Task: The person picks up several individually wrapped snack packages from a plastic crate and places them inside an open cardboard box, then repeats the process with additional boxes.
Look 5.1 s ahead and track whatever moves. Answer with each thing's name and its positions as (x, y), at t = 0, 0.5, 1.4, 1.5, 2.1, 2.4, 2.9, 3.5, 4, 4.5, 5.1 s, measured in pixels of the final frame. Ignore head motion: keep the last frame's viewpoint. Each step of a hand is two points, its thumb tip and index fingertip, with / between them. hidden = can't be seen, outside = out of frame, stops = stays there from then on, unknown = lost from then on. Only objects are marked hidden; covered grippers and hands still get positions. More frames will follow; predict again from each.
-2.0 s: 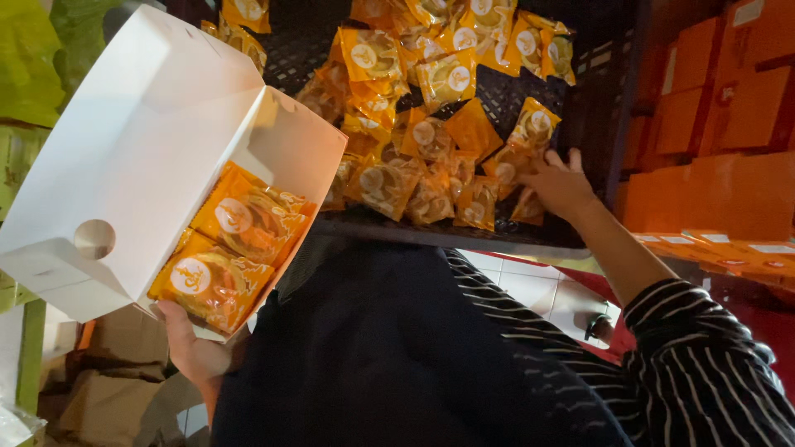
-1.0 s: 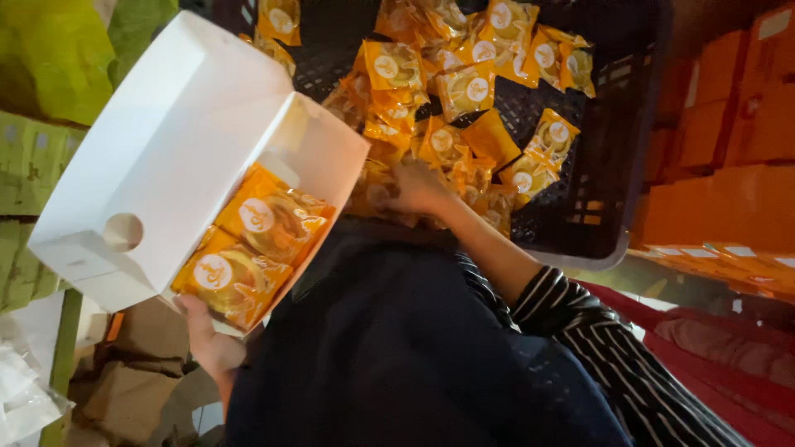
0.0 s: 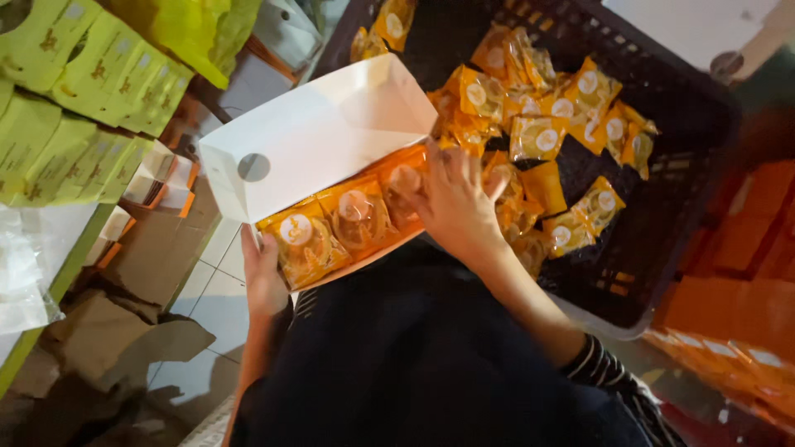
red and white Pie Susu box: (325, 180) (349, 171) (365, 146) (370, 151) (360, 192) (361, 194) (362, 191) (365, 179) (370, 179) (409, 166) outside
left hand: (263, 224)/(238, 216) (271, 210)/(254, 191) (238, 146)/(219, 93) (252, 175)/(223, 95) (233, 233)/(248, 185) (283, 222)/(250, 183) (282, 220)/(262, 177) (278, 208)/(256, 162) (281, 206)/(262, 164) (303, 158)/(301, 117) (322, 120)/(306, 96)
right hand: (409, 194)/(430, 144) (425, 222)/(421, 186) (451, 149)/(463, 76) (454, 151)/(466, 86) (453, 226)/(444, 193) (432, 205)/(452, 178) (427, 208)/(454, 173) (321, 238)/(302, 168) (321, 231)/(326, 163) (486, 168)/(508, 152) outside

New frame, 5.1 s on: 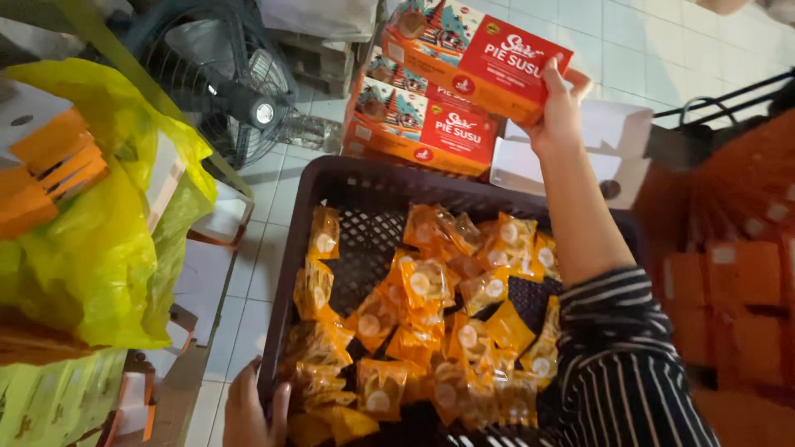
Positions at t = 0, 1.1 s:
red and white Pie Susu box: (475, 60) (433, 82)
right hand: (550, 68)/(581, 86) (621, 183)/(692, 162)

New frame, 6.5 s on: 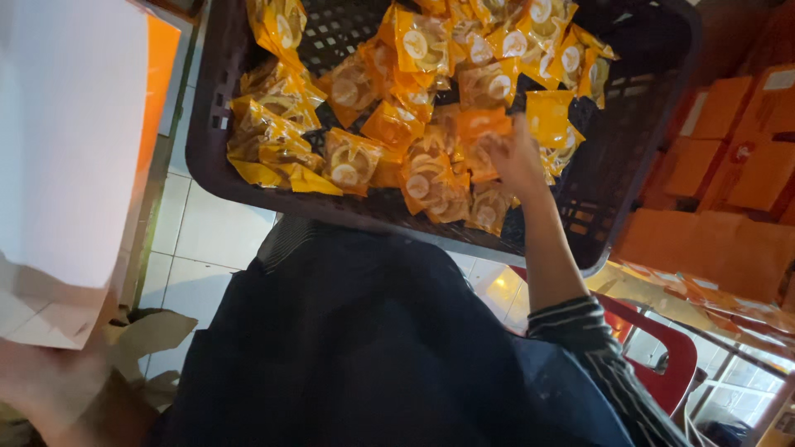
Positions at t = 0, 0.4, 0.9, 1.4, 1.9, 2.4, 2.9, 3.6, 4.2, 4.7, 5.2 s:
red and white Pie Susu box: hidden (85, 140) (77, 140) (212, 95) (204, 106) (144, 107) (136, 111) (76, 148) (12, 208) (141, 122) (314, 99)
bunch of orange snack packets: (482, 143) (422, 177) (432, 146) (275, 131) (240, 207) (177, 200) (167, 203) (137, 229) (105, 282) (199, 212) (296, 211)
bunch of orange snack packets: hidden hidden hidden hidden (462, 191) (448, 184) (452, 180) (422, 150) (347, 156) (461, 51) (369, 153)
right hand: (481, 147)/(499, 139) (418, 197)/(413, 155) (433, 152)/(455, 123) (278, 148)/(312, 91) (302, 180)/(308, 118) (444, 215)/(442, 182) (470, 181)/(460, 167) (434, 172)/(425, 160) (379, 172)/(338, 160) (442, 104)/(471, 75) (366, 172)/(392, 146)

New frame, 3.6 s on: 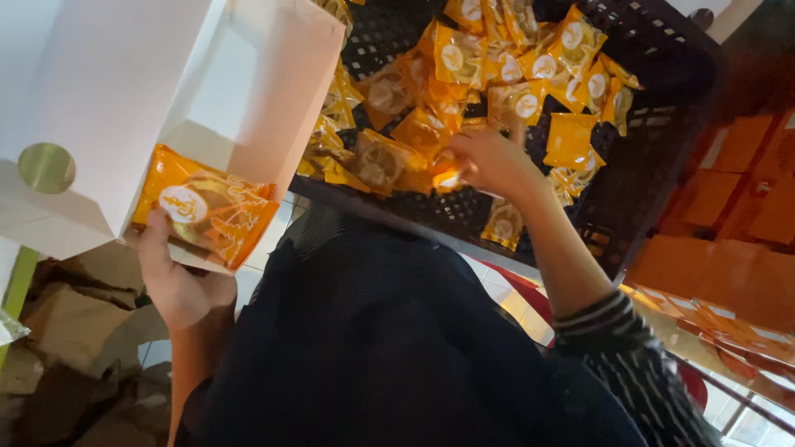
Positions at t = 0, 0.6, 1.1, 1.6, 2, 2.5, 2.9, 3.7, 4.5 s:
red and white Pie Susu box: (168, 130) (104, 177) (221, 114) (375, 108) (365, 102) (294, 80) (233, 81) (202, 97) (222, 92)
bunch of orange snack packets: (205, 207) (168, 253) (257, 199) (346, 206) (341, 204) (269, 184) (229, 185) (210, 205) (224, 196)
bunch of orange snack packets: (456, 165) (384, 165) (507, 79) (422, 159) (406, 161) (353, 129) (302, 118) (272, 132) (293, 125)
bunch of orange snack packets: hidden hidden hidden hidden hidden hidden (541, 197) (461, 162) (479, 192)
left hand: (160, 219)/(152, 180) (125, 272)/(108, 241) (210, 210)/(203, 191) (306, 166)/(332, 155) (314, 156)/(323, 146) (237, 193)/(226, 143) (218, 210)/(162, 167) (141, 205)/(150, 148) (160, 195)/(172, 155)
right hand: (465, 187)/(458, 175) (411, 183)/(375, 168) (482, 124)/(512, 100) (414, 177)/(437, 156) (393, 174)/(419, 156) (528, 198)/(506, 178) (514, 223)/(502, 217) (448, 172)/(466, 143) (455, 210)/(466, 170)

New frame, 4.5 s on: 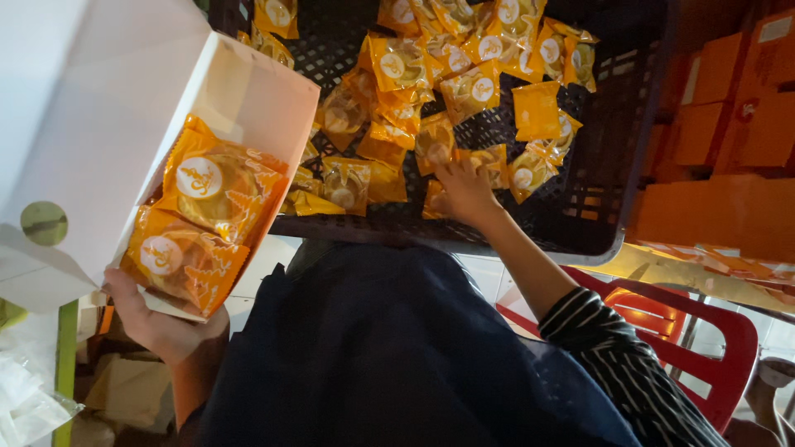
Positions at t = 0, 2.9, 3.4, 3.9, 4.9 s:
red and white Pie Susu box: (155, 168) hidden hidden hidden (154, 273)
bunch of orange snack packets: (183, 261) hidden hidden hidden (177, 343)
bunch of orange snack packets: (221, 183) hidden hidden hidden (209, 286)
bunch of orange snack packets: (453, 186) (509, 21) (475, 79) (461, 79) (222, 255)
right hand: (435, 209)/(436, 167) (511, 54)/outside (468, 97)/(500, 69) (444, 88)/(488, 74) (220, 271)/(233, 206)

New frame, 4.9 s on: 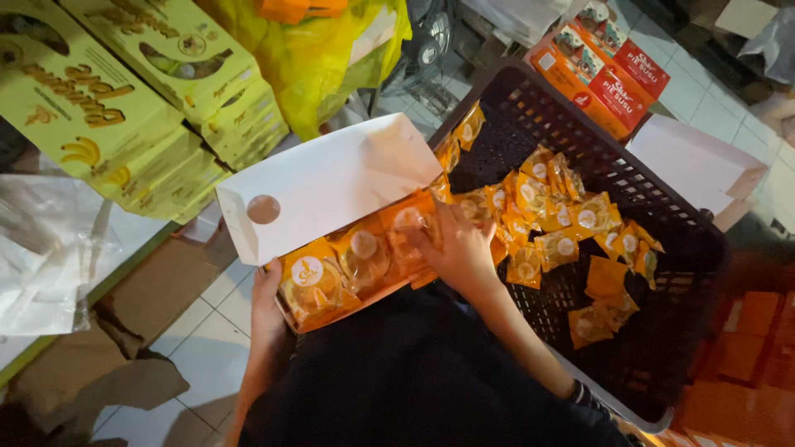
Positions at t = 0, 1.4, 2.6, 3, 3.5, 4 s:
bunch of orange snack packets: (314, 283) (313, 275) (314, 272) (318, 267) (319, 272) (320, 275)
bunch of orange snack packets: (412, 232) (422, 244) (424, 244) (426, 243) (428, 245) (419, 249)
orange snack packet: hidden (532, 210) (508, 254) hidden hidden hidden
orange wrapped pie packet: hidden (472, 264) (472, 264) (474, 269) (498, 241) (424, 241)
left hand: (281, 254)/(287, 245) (300, 230)/(285, 246) (288, 237)/(293, 231) (294, 232)/(302, 230) (295, 234)/(297, 232) (294, 245)/(292, 241)
right hand: (413, 239)/(437, 207) (546, 223)/(556, 221) (505, 288)/(522, 299) (470, 271)/(494, 259) (500, 228)/(505, 230) (416, 254)/(444, 234)

